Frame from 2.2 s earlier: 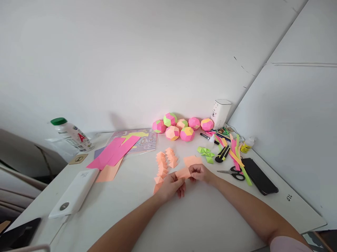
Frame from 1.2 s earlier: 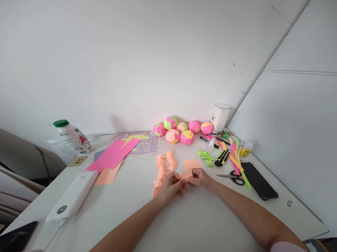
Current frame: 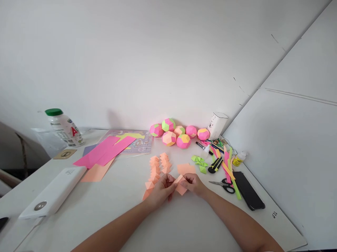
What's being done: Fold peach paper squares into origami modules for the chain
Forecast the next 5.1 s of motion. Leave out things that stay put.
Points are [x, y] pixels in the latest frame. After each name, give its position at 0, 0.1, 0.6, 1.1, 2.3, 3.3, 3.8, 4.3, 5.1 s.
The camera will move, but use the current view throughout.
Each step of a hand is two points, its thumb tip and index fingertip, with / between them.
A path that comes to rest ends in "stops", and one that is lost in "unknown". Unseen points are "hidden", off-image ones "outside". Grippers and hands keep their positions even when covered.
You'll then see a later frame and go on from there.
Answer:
left hand: [178, 183]/[172, 184] [179, 185]/[173, 186] [177, 186]/[180, 179] [175, 186]/[178, 191] [174, 184]/[181, 179] [176, 183]/[182, 185] [177, 184]/[181, 188] [176, 187]/[181, 186] [177, 182]/[180, 183]
right hand: [181, 183]/[185, 186] [181, 185]/[186, 187] [179, 186]/[185, 188] [178, 184]/[185, 186] [179, 183]/[183, 187] [179, 181]/[181, 181] [179, 181]/[181, 182] [180, 181]/[181, 182] [178, 181]/[177, 181]

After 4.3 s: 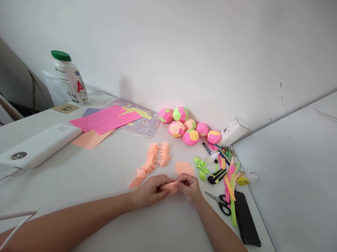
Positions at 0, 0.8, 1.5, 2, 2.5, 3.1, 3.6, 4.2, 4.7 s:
peach paper square: [172, 187] [170, 186] [171, 188] [171, 189] [171, 189] [171, 189] [170, 193] [173, 189] [170, 194]
left hand: [169, 189]/[174, 189] [172, 185]/[175, 186] [172, 182]/[173, 184] [171, 181]/[169, 186] [168, 180]/[166, 184] [167, 178]/[165, 182] [168, 186]/[164, 189] [167, 181]/[166, 184] [168, 186]/[162, 191]
right hand: [175, 183]/[177, 185] [174, 184]/[173, 183] [173, 184]/[170, 181] [174, 185]/[170, 183] [173, 184]/[170, 183] [174, 184]/[170, 182] [171, 187]/[168, 186] [175, 183]/[172, 183] [173, 188]/[173, 190]

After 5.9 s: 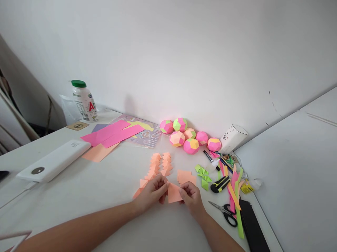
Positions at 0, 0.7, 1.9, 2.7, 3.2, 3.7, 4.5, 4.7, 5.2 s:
left hand: [171, 183]/[166, 189] [171, 182]/[170, 183] [171, 191]/[172, 195] [171, 195]/[178, 183] [173, 194]/[176, 194] [173, 193]/[175, 199] [172, 194]/[173, 202] [172, 194]/[171, 202] [172, 193]/[172, 198]
right hand: [179, 189]/[180, 193] [178, 190]/[178, 191] [174, 195]/[176, 194] [175, 196]/[178, 201] [176, 193]/[176, 200] [177, 192]/[180, 192] [177, 192]/[177, 192] [177, 192]/[179, 193] [180, 189]/[180, 191]

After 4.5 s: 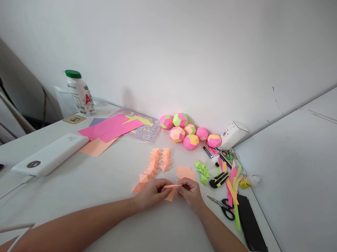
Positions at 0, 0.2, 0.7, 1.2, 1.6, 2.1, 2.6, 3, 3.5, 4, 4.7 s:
left hand: [172, 189]/[172, 196] [171, 189]/[171, 197] [172, 187]/[171, 192] [173, 185]/[173, 189] [173, 187]/[173, 192] [172, 185]/[168, 192] [171, 184]/[166, 192] [168, 189]/[166, 192] [170, 189]/[168, 192] [168, 190]/[165, 192] [167, 186]/[165, 189]
right hand: [176, 187]/[177, 187] [177, 187]/[178, 188] [179, 184]/[179, 186] [184, 179]/[182, 182] [180, 184]/[181, 186] [177, 186]/[175, 188] [177, 186]/[175, 189] [174, 190]/[172, 194] [176, 190]/[176, 193] [178, 190]/[180, 192] [180, 184]/[181, 186]

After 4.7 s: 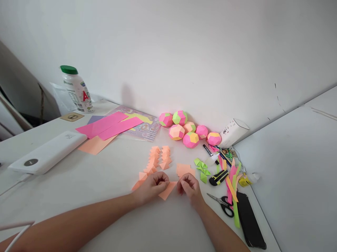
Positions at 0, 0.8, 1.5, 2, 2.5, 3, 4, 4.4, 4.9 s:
peach paper square: [167, 190] [170, 187] [175, 183] [174, 184] [176, 178] [171, 183] stops
left hand: [167, 184]/[165, 187] [169, 176]/[166, 181] [172, 180]/[172, 176] [172, 185]/[173, 174] [171, 179]/[165, 182] [171, 175]/[167, 188] [173, 186]/[172, 192] [173, 187]/[173, 193] [173, 184]/[172, 192]
right hand: [180, 182]/[181, 184] [181, 181]/[182, 183] [177, 186]/[179, 189] [179, 182]/[181, 187] [178, 182]/[179, 182] [175, 190]/[171, 189] [173, 186]/[174, 189] [174, 185]/[174, 189] [175, 184]/[178, 181]

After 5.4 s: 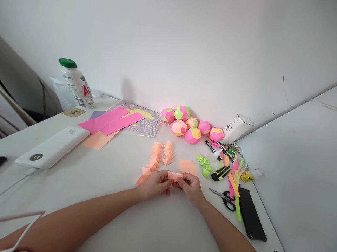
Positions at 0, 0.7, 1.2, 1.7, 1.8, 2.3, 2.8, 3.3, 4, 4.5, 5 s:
peach paper square: [175, 176] [175, 178] [176, 178] [176, 179] [176, 180] [177, 177] [177, 175] [181, 176] [177, 186] [175, 183] [177, 183]
left hand: [176, 179]/[174, 184] [174, 182]/[172, 190] [177, 182]/[170, 186] [176, 184]/[171, 189] [176, 184]/[171, 189] [177, 178]/[168, 178] [176, 175]/[169, 178] [178, 178]/[180, 182] [177, 181]/[170, 184] [174, 181]/[177, 174] [175, 180]/[179, 179]
right hand: [178, 178]/[178, 185] [176, 182]/[177, 185] [183, 184]/[185, 185] [177, 184]/[177, 189] [179, 184]/[178, 190] [180, 183]/[178, 187] [186, 183]/[184, 178] [181, 180]/[179, 181] [177, 181]/[182, 187] [177, 183]/[183, 189] [178, 181]/[180, 186]

